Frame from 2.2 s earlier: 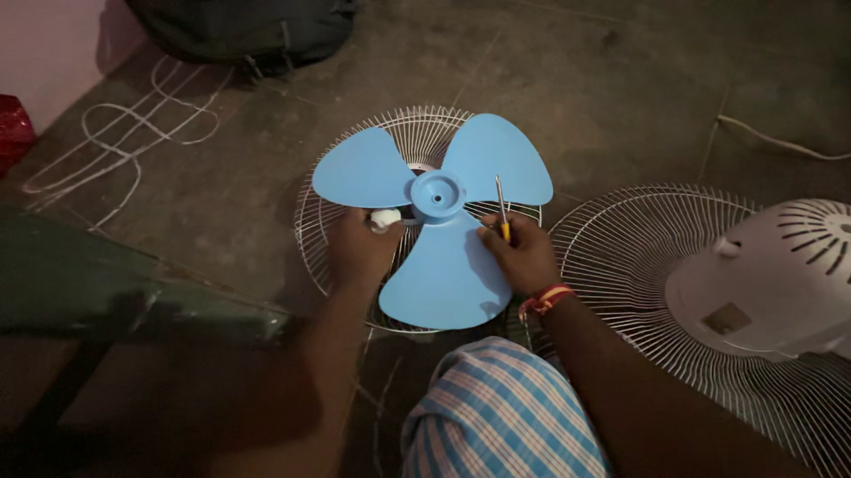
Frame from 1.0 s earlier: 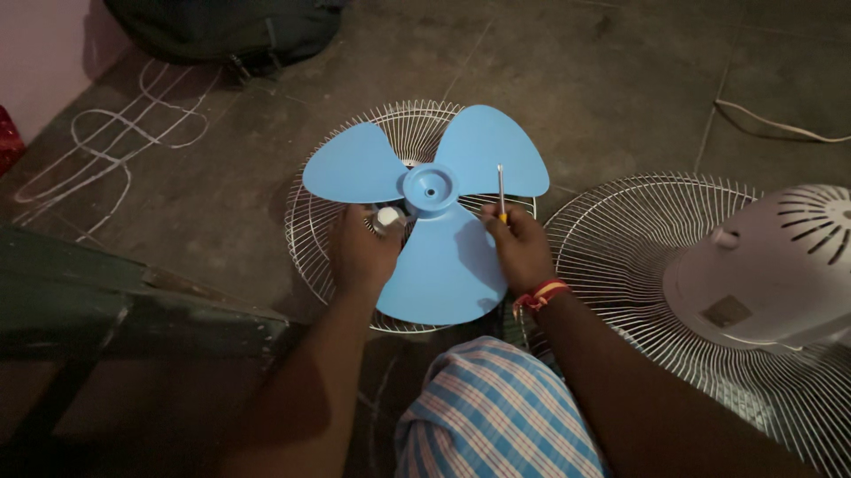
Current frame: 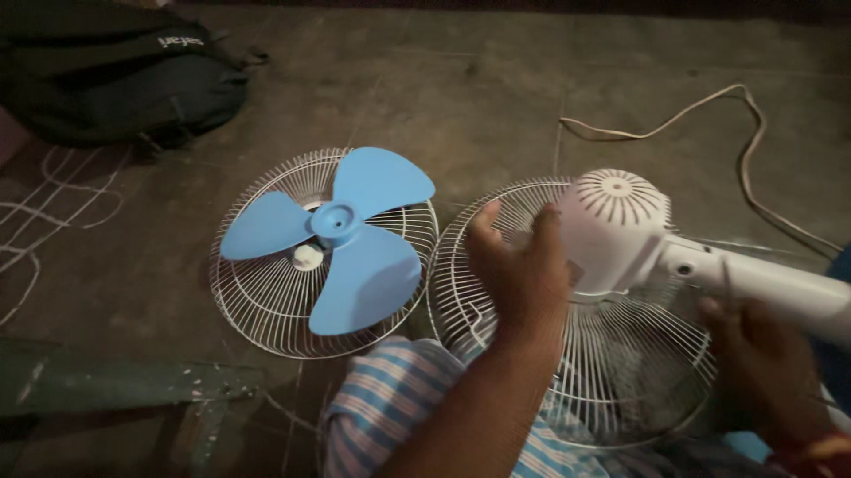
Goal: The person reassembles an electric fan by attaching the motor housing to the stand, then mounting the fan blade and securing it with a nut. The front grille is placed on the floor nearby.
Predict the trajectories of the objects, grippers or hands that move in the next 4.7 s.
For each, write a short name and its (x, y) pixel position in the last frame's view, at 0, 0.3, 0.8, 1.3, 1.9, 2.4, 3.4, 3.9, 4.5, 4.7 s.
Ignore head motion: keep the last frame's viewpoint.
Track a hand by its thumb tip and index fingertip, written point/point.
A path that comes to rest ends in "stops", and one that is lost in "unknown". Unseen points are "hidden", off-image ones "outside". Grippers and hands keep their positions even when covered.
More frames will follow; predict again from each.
green and yellow screwdriver: (733, 308) (749, 300) (740, 301) (736, 306) (729, 309) (728, 309) (730, 305) (729, 307) (729, 304) (731, 299)
left hand: (551, 206)/(493, 203) (618, 224)/(547, 191) (604, 220)/(560, 205) (603, 223)/(557, 206) (600, 221)/(553, 206) (599, 222)/(554, 205) (599, 225)/(556, 207) (590, 225)/(548, 210) (592, 222)/(548, 207) (584, 220)/(552, 212)
right hand: (703, 312)/(708, 321) (713, 301)/(776, 275) (717, 294)/(765, 253) (707, 300)/(768, 253) (699, 299)/(760, 252) (698, 301)/(760, 257) (706, 302)/(761, 255) (697, 298)/(759, 251) (697, 295)/(757, 251) (714, 290)/(748, 246)

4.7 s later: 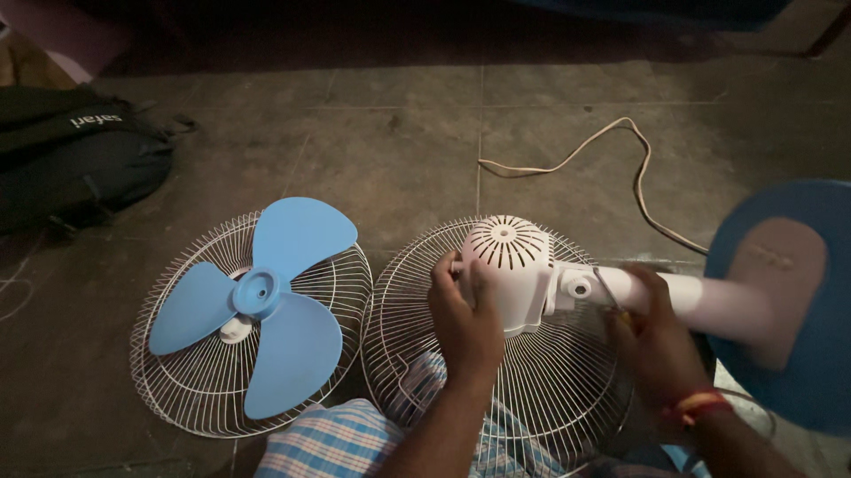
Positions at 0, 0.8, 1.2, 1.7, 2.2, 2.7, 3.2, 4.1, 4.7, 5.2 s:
green and yellow screwdriver: (621, 316) (577, 339) (583, 335) (604, 344) (593, 341) (596, 359) (599, 346) (644, 327) (616, 332) (592, 351)
white table fan body with blue base and rear grille: (578, 288) (588, 294) (603, 298) (613, 294) (601, 288) (600, 290) (600, 290) (600, 290) (582, 288) (583, 295)
left hand: (479, 263)/(459, 255) (452, 269)/(454, 273) (532, 286)/(445, 248) (545, 314)/(471, 258) (539, 310)/(468, 273) (577, 356)/(541, 356) (614, 394)/(607, 402) (623, 339)/(612, 324) (564, 286)/(555, 264) (554, 260)/(556, 260)
right hand: (605, 310)/(628, 268) (574, 353)/(572, 341) (581, 340)/(573, 336) (600, 355)/(590, 338) (590, 355)/(577, 347) (597, 337)/(566, 322) (603, 319)/(573, 314) (633, 318)/(626, 322) (618, 335)/(601, 329) (588, 351)/(582, 354)

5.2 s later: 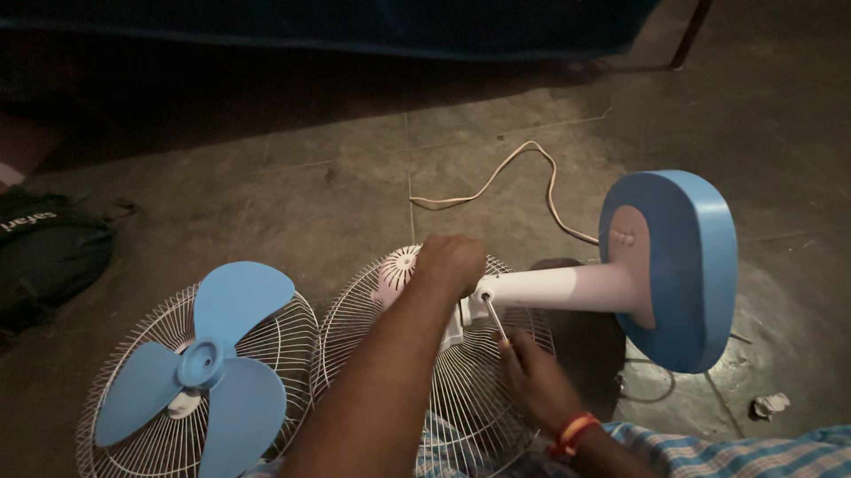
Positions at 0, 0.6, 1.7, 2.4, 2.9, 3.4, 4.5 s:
left hand: (463, 269)/(467, 269) (488, 300)/(467, 279) (491, 300)/(480, 277) (495, 303)/(482, 279) stops
right hand: (500, 343)/(500, 347) (493, 338)/(482, 341) (496, 342)/(496, 361) (492, 347)/(495, 361) (487, 348)/(487, 355) (486, 351)/(487, 355) (502, 341)/(495, 349)

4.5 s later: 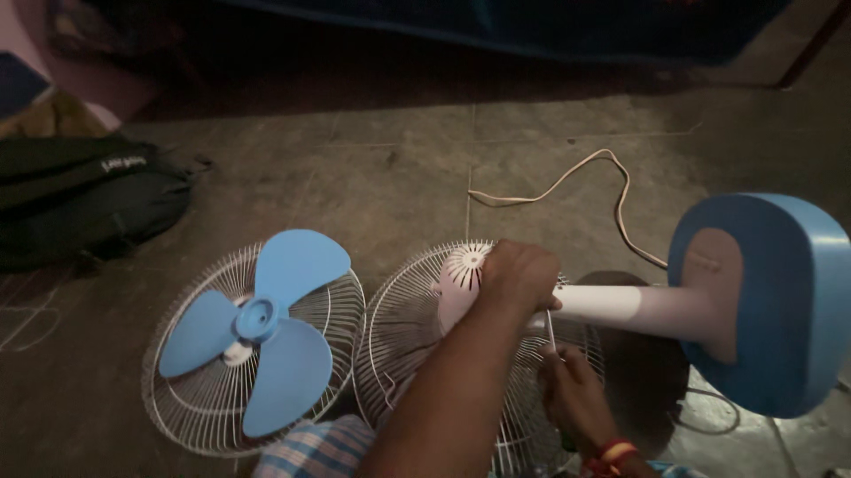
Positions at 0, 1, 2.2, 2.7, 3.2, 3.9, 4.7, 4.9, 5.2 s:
green and yellow screwdriver: (556, 361) (553, 357) (552, 352) (546, 346) (558, 361) (565, 360) (564, 353) (558, 351) (557, 361)
left hand: (555, 311)/(538, 284) (554, 314)/(536, 289) (556, 317)/(536, 293) (548, 309)/(538, 290) (557, 310)/(538, 284) (567, 296)/(541, 281) (541, 344)/(542, 367) (553, 359)/(547, 394) (576, 376)/(582, 405)
right hand: (552, 349)/(542, 356) (552, 346)/(538, 351) (540, 342)/(531, 341) (540, 327)/(528, 337) (556, 339)/(539, 347) stops

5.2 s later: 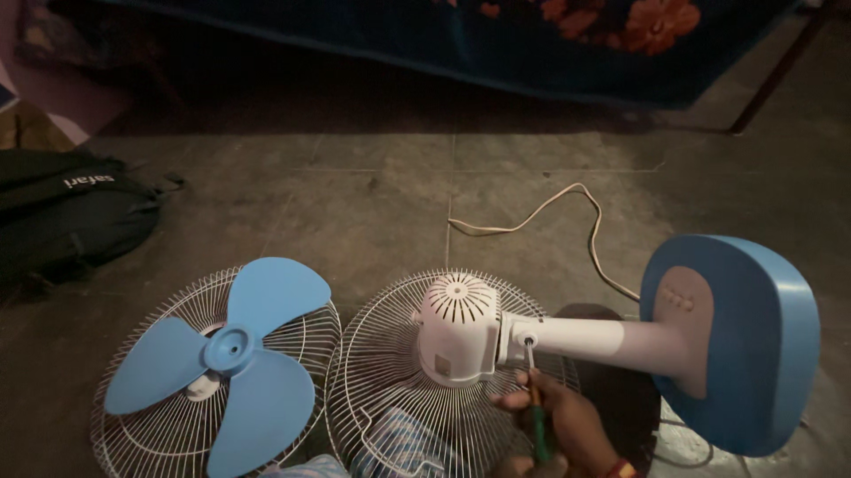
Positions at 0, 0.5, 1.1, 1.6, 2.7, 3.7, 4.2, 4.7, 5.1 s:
blue three-blade fan propeller: (230, 349) (230, 349) (230, 349) (230, 349) (238, 332) (263, 339) stops
green and yellow screwdriver: (536, 400) (535, 385) (546, 380) (326, 317) (242, 343) (460, 355) (596, 400) (576, 385) (570, 385)
white plastic blade nut: (202, 388) (202, 388) (202, 388) (202, 388) (207, 361) (220, 367) hidden hidden hidden
left hand: (555, 416)/(561, 446) (545, 427)/(562, 444) (520, 440)/(492, 459) (183, 402)/(192, 402) (221, 371)/(202, 362) (410, 368)/(409, 351) (543, 375)/(538, 361) (516, 333)/(546, 342) (532, 336)/(553, 340)
right hand: (541, 374)/(521, 384) (534, 367)/(550, 367) (545, 381)/(549, 366) (296, 328)/(315, 321) (236, 358)/(247, 341) (457, 363)/(447, 351) (597, 388)/(575, 390) (583, 389)/(560, 379) (575, 399)/(561, 367)

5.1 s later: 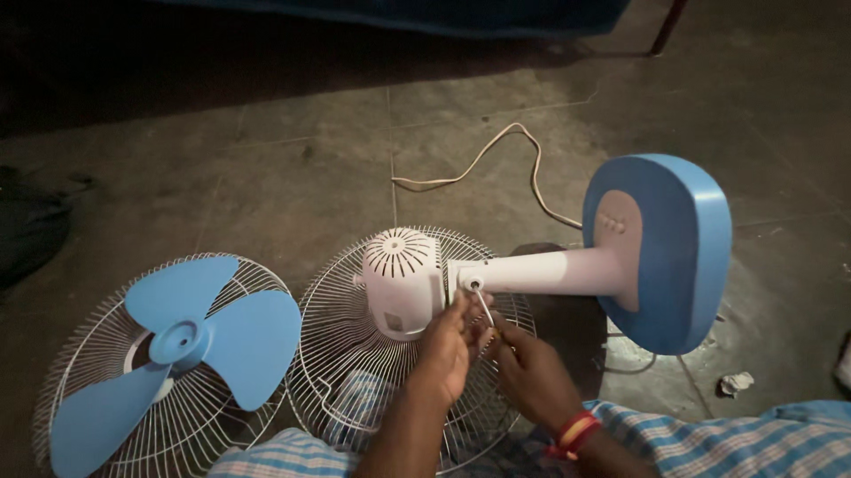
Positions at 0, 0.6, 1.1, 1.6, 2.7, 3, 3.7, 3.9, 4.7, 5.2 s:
green and yellow screwdriver: (497, 335) (504, 353) (489, 338) (473, 352) (483, 336) (484, 341) (487, 338) (487, 337) (484, 336) (500, 341)
left hand: (459, 294)/(481, 295) (478, 307)/(502, 313) (473, 304)/(490, 310) (468, 302)/(481, 309) (476, 309)/(492, 320) (474, 306)/(489, 322) (475, 304)/(489, 325) (474, 308)/(504, 332) (471, 322)/(516, 331) (487, 325)/(511, 340)
right hand: (502, 347)/(489, 319) (503, 331)/(493, 320) (472, 360)/(486, 324) (457, 436)/(462, 359) (478, 391)/(465, 361) (476, 410)/(463, 365) (494, 408)/(465, 365) (489, 406)/(465, 371) (505, 416)/(489, 404) (510, 425)/(490, 388)

